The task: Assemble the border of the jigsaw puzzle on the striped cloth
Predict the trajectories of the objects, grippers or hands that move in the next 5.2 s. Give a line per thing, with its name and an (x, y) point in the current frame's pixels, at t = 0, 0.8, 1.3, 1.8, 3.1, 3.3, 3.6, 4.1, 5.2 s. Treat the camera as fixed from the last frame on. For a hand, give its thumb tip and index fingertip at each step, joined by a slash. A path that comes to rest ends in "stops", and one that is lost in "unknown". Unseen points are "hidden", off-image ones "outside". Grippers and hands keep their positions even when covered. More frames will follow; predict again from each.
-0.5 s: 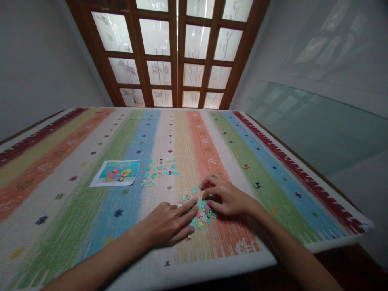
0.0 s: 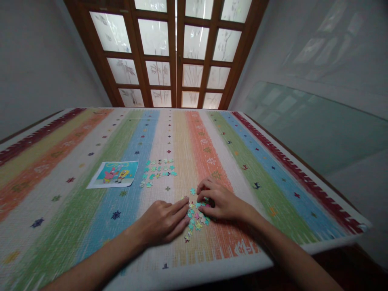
pale turquoise puzzle piece: hidden (194, 204) (191, 209) hidden (157, 183) stops
left hand: (188, 220)/(190, 210) (185, 214)/(192, 205) (187, 214)/(192, 207) (161, 189)/(160, 194) (187, 220)/(189, 213) (188, 220)/(190, 211) (188, 220)/(190, 209) (186, 214)/(189, 211) (165, 198)/(165, 204)
right hand: (201, 208)/(199, 206) (197, 204)/(198, 204) (194, 207)/(197, 206) (201, 197)/(201, 199) (202, 228)/(200, 217) (203, 227)/(200, 218) (199, 221)/(201, 221) (195, 210)/(192, 211) (196, 203)/(192, 205)

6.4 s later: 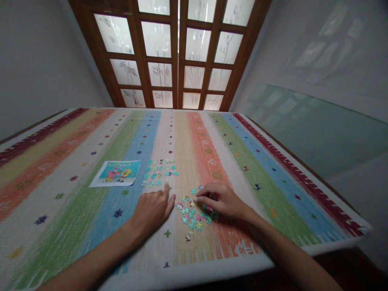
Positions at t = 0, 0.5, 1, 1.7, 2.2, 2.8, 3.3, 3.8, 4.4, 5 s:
pink puzzle piece: hidden hidden hidden (199, 205) (197, 203) (193, 199) (189, 196) (191, 201) stops
left hand: (173, 196)/(169, 187) (177, 198)/(175, 194) (191, 225)/(196, 213) (192, 230)/(198, 215) (191, 228)/(198, 213) (191, 225)/(197, 204) (188, 214)/(193, 201) (190, 217)/(191, 211) (187, 209)/(192, 205) (185, 207)/(187, 208)
right hand: (199, 200)/(196, 202) (209, 193)/(209, 196) (204, 208)/(205, 207) (201, 205)/(197, 205) (200, 202)/(198, 203) (202, 206)/(198, 208) (206, 195)/(202, 198) (208, 196)/(201, 199) (208, 200)/(204, 200) (207, 205)/(203, 205)

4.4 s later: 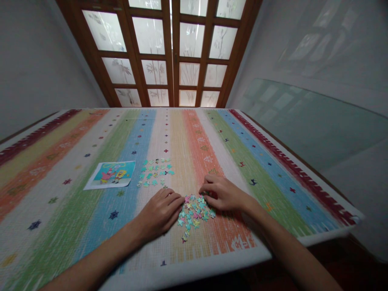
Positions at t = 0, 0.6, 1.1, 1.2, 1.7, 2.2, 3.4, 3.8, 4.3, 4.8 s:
green-turquoise puzzle piece: hidden hidden (192, 202) (192, 204) (183, 197) (175, 191) hidden (168, 181) stops
left hand: (183, 207)/(188, 203) (181, 205)/(184, 206) (185, 215)/(194, 210) (185, 216)/(194, 213) (184, 219)/(193, 215) (173, 195)/(175, 198) (175, 197)/(174, 186) (179, 202)/(180, 196) (182, 210)/(186, 203) (184, 214)/(189, 209)
right hand: (204, 197)/(200, 198) (203, 203)/(199, 202) (197, 204)/(198, 202) (195, 206)/(197, 202) (190, 212)/(196, 206) (194, 199)/(197, 200) (203, 183)/(207, 191) (200, 200)/(205, 202) (200, 198)/(194, 197) (205, 205)/(199, 205)

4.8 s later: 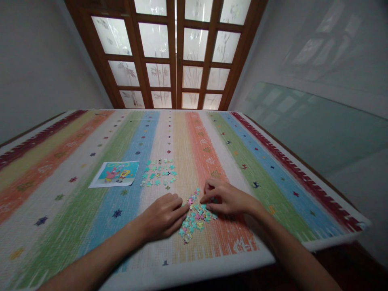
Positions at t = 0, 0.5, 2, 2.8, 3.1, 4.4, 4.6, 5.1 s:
left hand: (186, 215)/(192, 210) (185, 217)/(193, 214) (146, 197)/(147, 194) (137, 198)/(135, 199) (137, 195)/(136, 197) (193, 226)/(199, 221) (196, 230)/(204, 222) (199, 233)/(204, 222)
right hand: (207, 207)/(201, 206) (211, 208)/(206, 207) (197, 194)/(200, 195) (198, 194)/(202, 195) (199, 193)/(202, 194) (207, 215)/(208, 214) (207, 214)/(208, 214) (207, 202)/(208, 201)

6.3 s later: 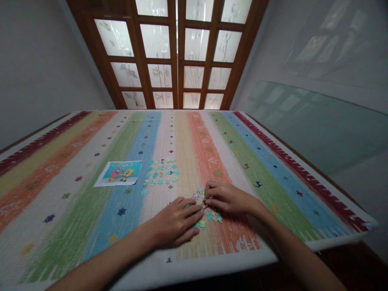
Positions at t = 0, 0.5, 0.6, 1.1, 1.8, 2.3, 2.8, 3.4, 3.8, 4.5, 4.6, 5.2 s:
mint green puzzle piece: hidden hidden hidden hidden (198, 207) (168, 186) (151, 191) hidden hidden (151, 192) stops
left hand: (199, 231)/(207, 216) (200, 232)/(204, 218) (199, 232)/(204, 218) (199, 231)/(203, 217) (194, 212)/(199, 207) (167, 191)/(165, 190) (153, 198)/(145, 199) (155, 195)/(147, 196) (180, 206)/(183, 205) (191, 229)/(201, 209) (192, 230)/(201, 208) (188, 221)/(194, 203)
right hand: (206, 203)/(207, 206) (208, 205)/(210, 206) (208, 204)/(209, 205) (208, 198)/(205, 198) (198, 209)/(200, 205) (198, 203)/(199, 202) (200, 202)/(203, 204) (204, 196)/(206, 199) (214, 197)/(215, 199) (216, 200)/(215, 200) stops

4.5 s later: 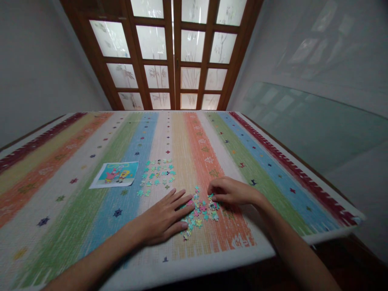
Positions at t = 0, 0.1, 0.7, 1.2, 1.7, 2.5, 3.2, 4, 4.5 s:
left hand: (188, 229)/(197, 209) (188, 229)/(197, 207) (185, 221)/(191, 203) (186, 226)/(193, 210) (186, 225)/(193, 210) (187, 226)/(194, 213) stops
right hand: (212, 199)/(212, 199) (212, 199)/(212, 199) (215, 198)/(212, 198) (212, 197)/(212, 197) (213, 189)/(214, 192) (210, 197)/(205, 197) (204, 192)/(205, 193) (219, 196)/(220, 196) (218, 195)/(219, 194)

